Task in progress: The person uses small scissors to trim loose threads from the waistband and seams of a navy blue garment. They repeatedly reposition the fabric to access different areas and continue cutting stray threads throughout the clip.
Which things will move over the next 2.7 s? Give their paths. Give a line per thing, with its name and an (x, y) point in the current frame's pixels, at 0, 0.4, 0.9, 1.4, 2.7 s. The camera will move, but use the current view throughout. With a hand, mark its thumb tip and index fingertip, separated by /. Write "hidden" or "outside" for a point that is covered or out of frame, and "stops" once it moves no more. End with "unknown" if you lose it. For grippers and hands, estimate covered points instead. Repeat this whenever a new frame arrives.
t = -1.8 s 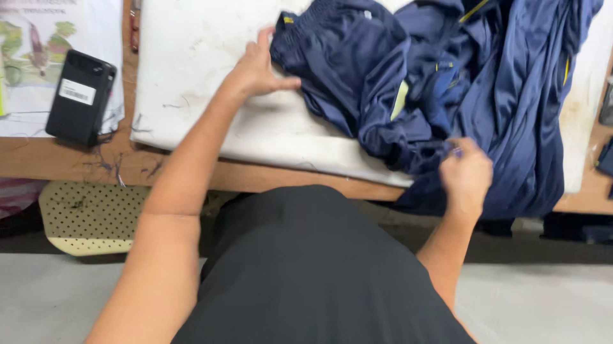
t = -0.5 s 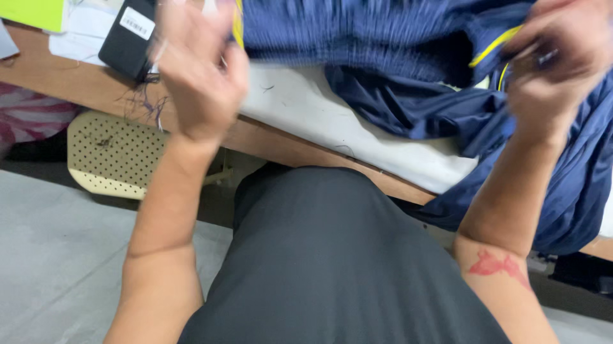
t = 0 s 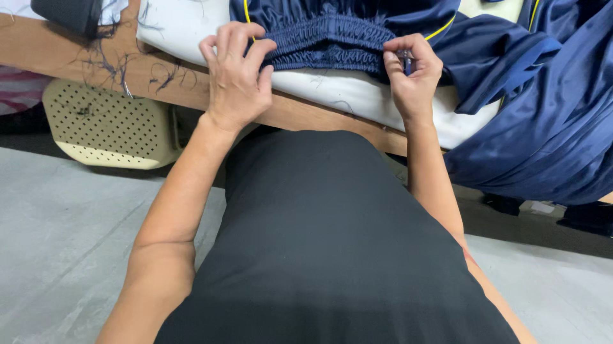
navy track pants with yellow piping: (335, 29) (338, 29) (320, 34) (347, 41) (365, 52)
small blue-handled thread snips: (406, 61) (401, 68) (412, 76) (496, 38) (448, 62)
left hand: (277, 65)/(282, 40) (255, 44)/(264, 22) (245, 72)/(234, 33) (218, 6)/(234, 20) (301, 54)/(298, 16)
right hand: (390, 49)/(391, 45) (402, 65)/(405, 48) (395, 77)/(407, 51) (466, 40)/(464, 49) (426, 54)/(431, 46)

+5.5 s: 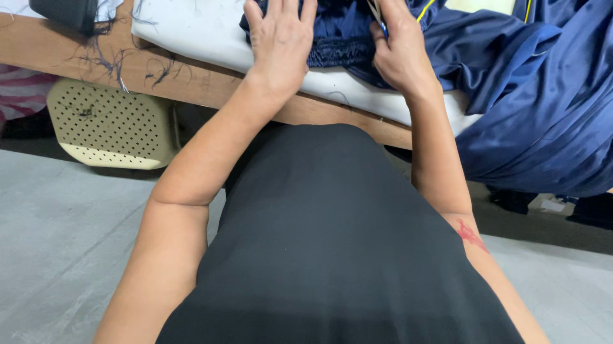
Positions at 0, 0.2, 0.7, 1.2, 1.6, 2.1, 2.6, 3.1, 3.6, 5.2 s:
navy track pants with yellow piping: (340, 33) (355, 34) (349, 23) (345, 25) (345, 26) (342, 24) (338, 29) (336, 27) (334, 28) (328, 16)
small blue-handled thread snips: (379, 19) (397, 29) (368, 57) (348, 54) (347, 53) (337, 48) (357, 65) (341, 48) (346, 47) (383, 65)
left hand: (294, 32)/outside (336, 61)/(332, 45) (339, 29)/(333, 29) (335, 34)/(330, 35) (332, 30)/(326, 35) (334, 30)/(327, 35) (323, 43)/(315, 50) (330, 45)/(320, 49) (330, 47)/(320, 53) outside
right hand: (374, 23)/outside (381, 31)/(380, 4) (360, 60)/(375, 48) (344, 58)/(359, 58) (341, 56)/(359, 59) (340, 55)/(355, 61) (352, 66)/(372, 60) (340, 53)/(360, 61) (347, 50)/(364, 57) (371, 65)/(364, 58)

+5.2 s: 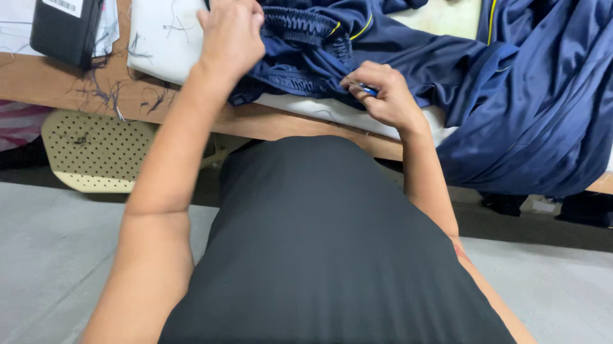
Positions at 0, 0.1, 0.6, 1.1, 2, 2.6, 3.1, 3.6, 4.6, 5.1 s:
navy track pants with yellow piping: (311, 48) (314, 56) (331, 62) (316, 62) (319, 61) (319, 65) (327, 64) (316, 56) (317, 55) (308, 41)
small blue-handled thread snips: (364, 89) (380, 84) (372, 59) (348, 81) (338, 90) (359, 76) (359, 72) (347, 96) (362, 53) (359, 70)
left hand: (260, 12)/(260, 11) (260, 37)/(267, 28) (321, 87)/(316, 76) (313, 63)/(310, 66) (315, 72)/(307, 74) (312, 63)/(306, 72) (313, 109)/(312, 79) (319, 92)/(313, 84) (317, 75)/(313, 81) (330, 84)/(329, 69)
right hand: (353, 89)/(346, 84) (362, 80)/(354, 68) (348, 63)/(353, 71) (342, 91)/(355, 83) (326, 90)/(345, 91) (341, 88)/(355, 70) (341, 83)/(357, 67) (336, 96)/(352, 97) (347, 62)/(348, 60) (342, 61)/(351, 52)

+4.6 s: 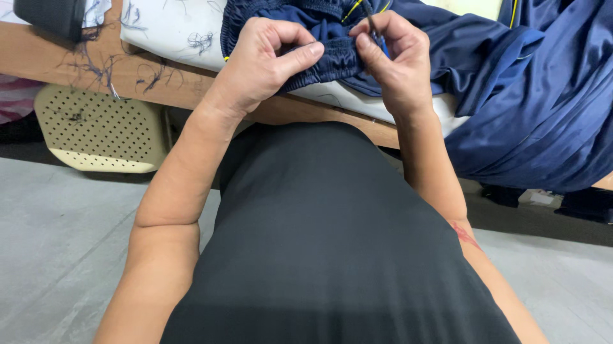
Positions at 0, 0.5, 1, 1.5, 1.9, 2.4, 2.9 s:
navy track pants with yellow piping: (326, 31) (316, 14) (321, 4) (325, 4) (321, 3) outside outside
small blue-handled thread snips: (374, 31) (371, 49) (369, 26) (356, 48) (349, 43) stops
left hand: (325, 53)/(319, 60) (338, 64)/(338, 48) (331, 53)/(334, 39) (336, 64)/(341, 35) (335, 71)/(343, 41) (342, 54)/(338, 29) (341, 51)/(341, 26)
right hand: (358, 40)/(358, 37) (353, 39)/(363, 28) (379, 32)/(384, 38) (342, 55)/(366, 56) (340, 48)/(363, 56) (340, 53)/(368, 60) (347, 52)/(372, 62)

